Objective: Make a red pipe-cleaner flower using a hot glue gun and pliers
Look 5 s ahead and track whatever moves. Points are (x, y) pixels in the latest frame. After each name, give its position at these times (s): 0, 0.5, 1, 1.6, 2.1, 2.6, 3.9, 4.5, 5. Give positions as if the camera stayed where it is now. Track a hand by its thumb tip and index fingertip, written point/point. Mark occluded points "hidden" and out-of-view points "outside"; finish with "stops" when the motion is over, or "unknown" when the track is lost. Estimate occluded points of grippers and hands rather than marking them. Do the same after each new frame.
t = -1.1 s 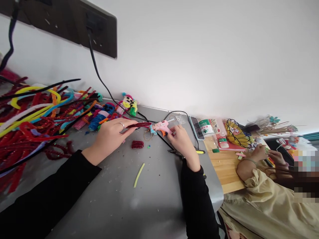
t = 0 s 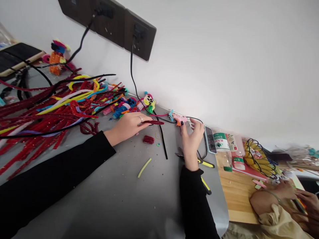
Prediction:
folded red glitter pipe cleaner: (152, 122) (155, 130) (154, 129) (153, 128) (153, 129) (153, 130) (156, 129) stops
left hand: (150, 122)/(152, 121) (152, 129)/(155, 129) (151, 127)/(154, 128) (152, 126)/(153, 128) (151, 129)/(155, 129) (152, 128)/(154, 129) (152, 128)/(156, 127) stops
right hand: (184, 124)/(188, 120) (158, 131)/(155, 130) (158, 130)/(155, 130) (157, 131)/(154, 129) (159, 132)/(156, 131) (157, 133)/(154, 130) (160, 132)/(156, 129) stops

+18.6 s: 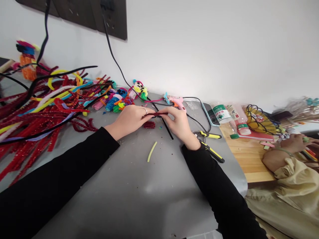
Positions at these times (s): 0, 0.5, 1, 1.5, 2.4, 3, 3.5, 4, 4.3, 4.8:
left hand: (151, 114)/(156, 114) (151, 114)/(156, 114) (151, 114)/(156, 114) (151, 115)/(157, 114) (151, 115)/(157, 114) (152, 114)/(157, 113) (152, 114)/(157, 112) (152, 114)/(157, 112) (151, 113)/(153, 114) (150, 106)/(146, 117)

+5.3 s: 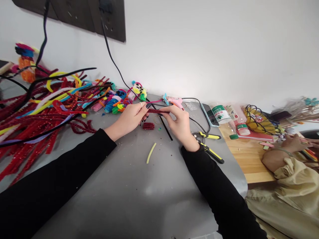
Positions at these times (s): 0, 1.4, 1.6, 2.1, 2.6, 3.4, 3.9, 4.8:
left hand: (149, 106)/(144, 116) (150, 106)/(144, 118) (149, 106)/(143, 117) (150, 106)/(143, 116) (150, 106)/(145, 116) (149, 108)/(144, 118) (149, 108)/(143, 119) (149, 111)/(154, 110)

